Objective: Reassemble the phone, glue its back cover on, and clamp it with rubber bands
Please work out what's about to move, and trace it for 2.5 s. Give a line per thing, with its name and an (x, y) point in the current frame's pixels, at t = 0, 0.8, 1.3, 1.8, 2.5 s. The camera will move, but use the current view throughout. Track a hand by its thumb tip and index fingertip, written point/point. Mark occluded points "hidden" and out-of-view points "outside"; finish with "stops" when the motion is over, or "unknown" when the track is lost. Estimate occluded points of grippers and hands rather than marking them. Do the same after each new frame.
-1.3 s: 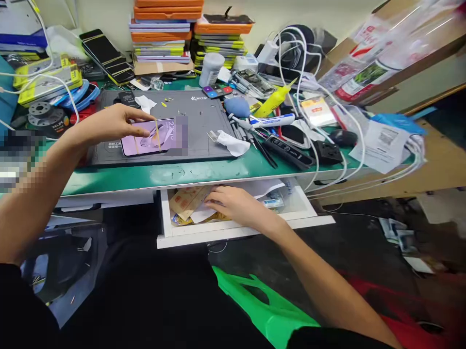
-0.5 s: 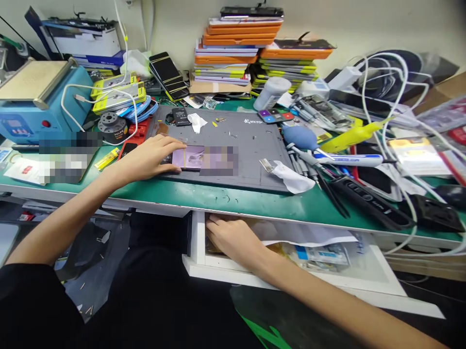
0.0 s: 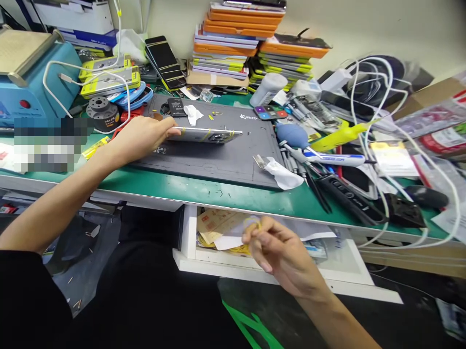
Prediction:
silver smartphone with round camera: (200, 136) (195, 152) (202, 150) (217, 144) (213, 142)
yellow rubber band: (256, 229) (256, 161) (246, 150) (261, 142) (243, 147)
left hand: (176, 133)/(169, 131) (182, 162)/(180, 132) (191, 154)/(190, 140) (195, 145)/(189, 132) (197, 114)/(197, 127)
right hand: (255, 229)/(261, 244) (246, 168)/(243, 151) (238, 154)/(233, 158) (251, 149)/(249, 156) (247, 144)/(240, 150)

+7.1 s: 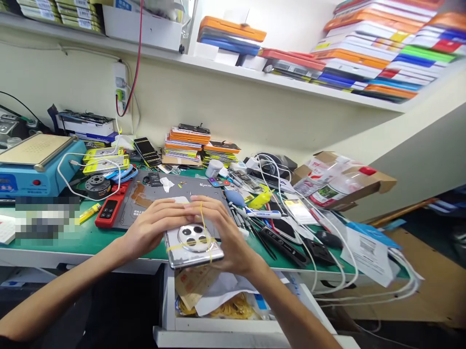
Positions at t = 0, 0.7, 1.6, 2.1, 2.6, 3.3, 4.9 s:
silver smartphone with round camera: (191, 236) (151, 184) (149, 190) (154, 193) (133, 196) (162, 249) hidden
yellow rubber band: (205, 225) (159, 187) (173, 219) (173, 240) (153, 213) (189, 263) hidden
left hand: (179, 233)/(193, 220) (150, 190)/(156, 184) (142, 184)/(145, 180) (142, 187)/(144, 181) (130, 189)/(131, 186) (165, 265)/(156, 254) unknown
right hand: (184, 256)/(187, 211) (158, 213)/(159, 202) (192, 237)/(180, 258) (199, 239)/(196, 204) (170, 237)/(169, 201) (164, 268)/(167, 252) unknown

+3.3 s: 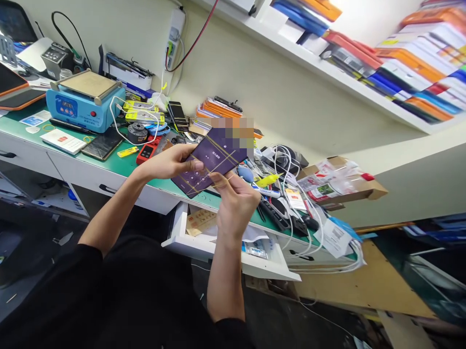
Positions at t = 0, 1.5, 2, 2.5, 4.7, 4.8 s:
silver smartphone with round camera: (211, 162) hidden hidden (234, 162) (198, 140) (200, 143)

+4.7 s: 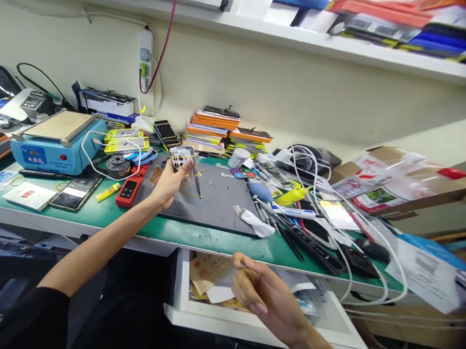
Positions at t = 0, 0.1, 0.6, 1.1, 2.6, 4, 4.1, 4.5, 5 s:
silver smartphone with round camera: (186, 171) (190, 172) (192, 181) (193, 182) (191, 190) (160, 157) (158, 160) (165, 174) (137, 178)
yellow rubber band: (244, 271) (249, 274) (230, 212) (237, 209) (252, 198) (168, 196) (179, 201) (179, 221) (162, 180)
left hand: (196, 157)/(187, 163) (199, 162)/(187, 164) (201, 170)/(194, 171) (199, 187)/(198, 171) (199, 189)/(197, 181) (154, 142)/(149, 143) (153, 143)/(148, 144) (153, 163)/(155, 160) (123, 168)/(118, 164)
right hand: (244, 263)/(240, 277) (249, 267)/(236, 275) (230, 207)/(215, 197) (236, 209)/(222, 200) (248, 197)/(258, 195) (170, 217)/(176, 231) (178, 224)/(180, 243) (202, 227)/(197, 206) (232, 224)/(200, 189)

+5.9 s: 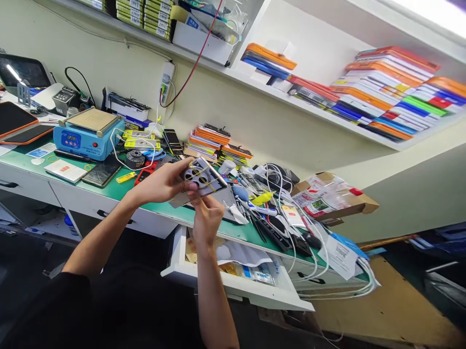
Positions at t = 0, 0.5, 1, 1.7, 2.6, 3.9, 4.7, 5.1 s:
silver smartphone with round camera: (198, 182) (216, 196) (249, 212) (245, 209) (241, 190) (256, 177) (257, 179) (260, 181)
yellow rubber band: (203, 191) (229, 204) (261, 237) (263, 215) hidden hidden hidden hidden
left hand: (201, 189)/(199, 177) (213, 208)/(211, 198) (229, 220)/(227, 213) (228, 214)/(222, 207) (225, 187)/(236, 182) (205, 167)/(214, 154) (208, 175)/(213, 157) (236, 184)/(229, 171)
right hand: (188, 190)/(185, 191) (219, 203)/(217, 214) (260, 218)/(253, 217) (254, 218)/(251, 218) (257, 201)/(269, 184) (301, 197)/(307, 190) (313, 198)/(311, 190) (288, 191)/(299, 187)

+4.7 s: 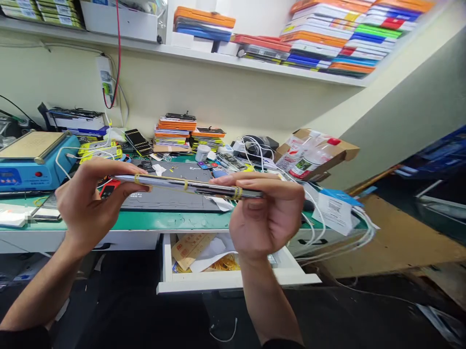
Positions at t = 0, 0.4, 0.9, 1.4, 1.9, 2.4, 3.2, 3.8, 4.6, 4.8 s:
silver smartphone with round camera: (189, 186) (194, 187) (195, 185) (215, 187) (226, 199) (242, 207) (240, 196) (183, 180) (167, 192) (168, 192)
white cleaning cloth: (223, 205) (223, 205) (223, 205) hidden hidden hidden hidden hidden (237, 196) hidden
left hand: (147, 190)/(131, 172) (162, 201)/(146, 188) (182, 200)/(169, 194) (230, 194)/(219, 183) (244, 201)/(242, 200) (259, 210)/(250, 208) (224, 212)/(269, 203) (180, 186)/(180, 178) (155, 191)/(153, 193) (158, 188)/(157, 187)
right hand: (256, 196)/(247, 188) (235, 186)/(244, 180) (220, 182)/(219, 171) (217, 190)/(219, 177) (231, 191)/(230, 183) (240, 194)/(229, 195) (245, 193)/(245, 186) (193, 184)/(184, 180) (235, 193)/(233, 194) unknown

